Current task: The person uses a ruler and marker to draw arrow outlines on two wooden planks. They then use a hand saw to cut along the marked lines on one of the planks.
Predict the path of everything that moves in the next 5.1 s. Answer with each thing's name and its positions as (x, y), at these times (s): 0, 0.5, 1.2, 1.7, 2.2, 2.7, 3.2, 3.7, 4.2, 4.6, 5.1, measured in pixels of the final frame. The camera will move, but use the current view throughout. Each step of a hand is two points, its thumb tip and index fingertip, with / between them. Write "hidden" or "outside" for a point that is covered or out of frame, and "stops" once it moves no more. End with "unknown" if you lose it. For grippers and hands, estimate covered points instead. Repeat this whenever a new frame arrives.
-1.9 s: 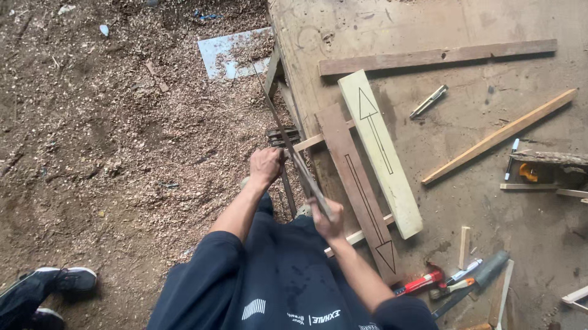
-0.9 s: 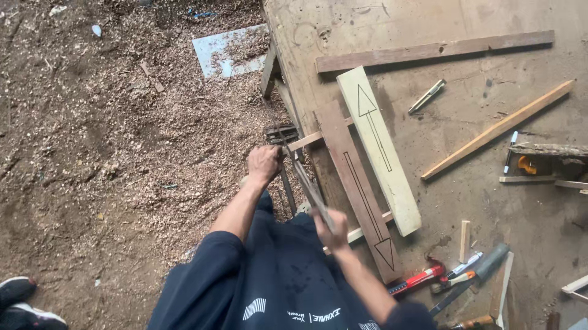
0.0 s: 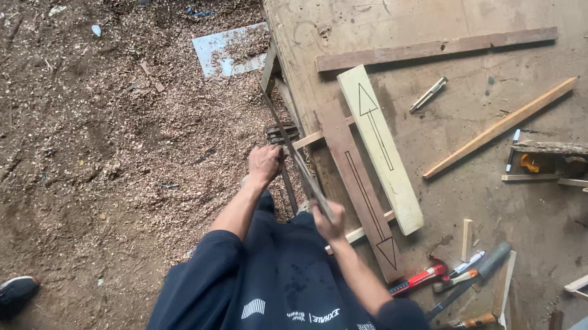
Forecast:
right hand: (314, 206)/(310, 204) (318, 205)/(316, 204) (323, 221)/(319, 220) (316, 211)/(315, 212) (312, 200)/(311, 203) (309, 195)/(307, 195) (317, 198)/(313, 196) (312, 198)/(310, 197) (312, 204)/(309, 203) stops

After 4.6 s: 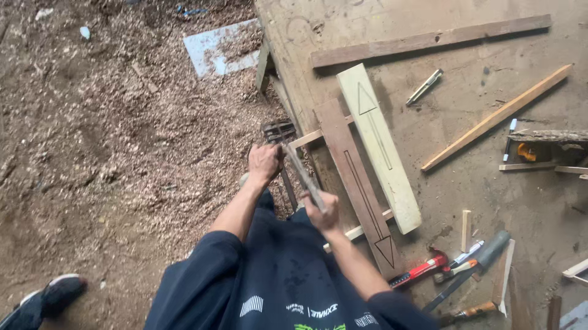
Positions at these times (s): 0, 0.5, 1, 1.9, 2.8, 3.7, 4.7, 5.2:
right hand: (308, 199)/(306, 198) (308, 200)/(305, 199) (314, 205)/(312, 203) (321, 225)/(316, 224) (322, 229)/(318, 228) (314, 213)/(312, 212) (322, 219)/(320, 216) (322, 213)/(320, 211)

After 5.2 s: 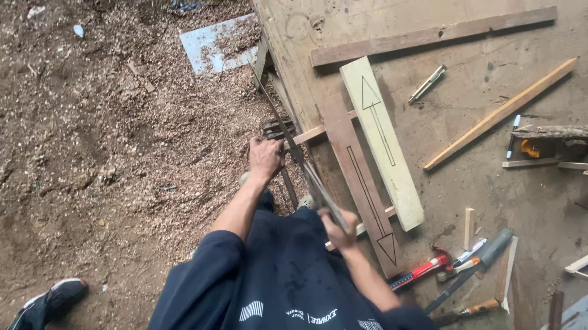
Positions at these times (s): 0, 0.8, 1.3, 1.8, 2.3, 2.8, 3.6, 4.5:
right hand: (323, 211)/(321, 209) (329, 230)/(325, 228) (331, 226)/(326, 224) (331, 227)/(326, 225) (329, 223)/(325, 223) (330, 222)/(326, 221) (325, 228)/(325, 226) (324, 232)/(321, 230)

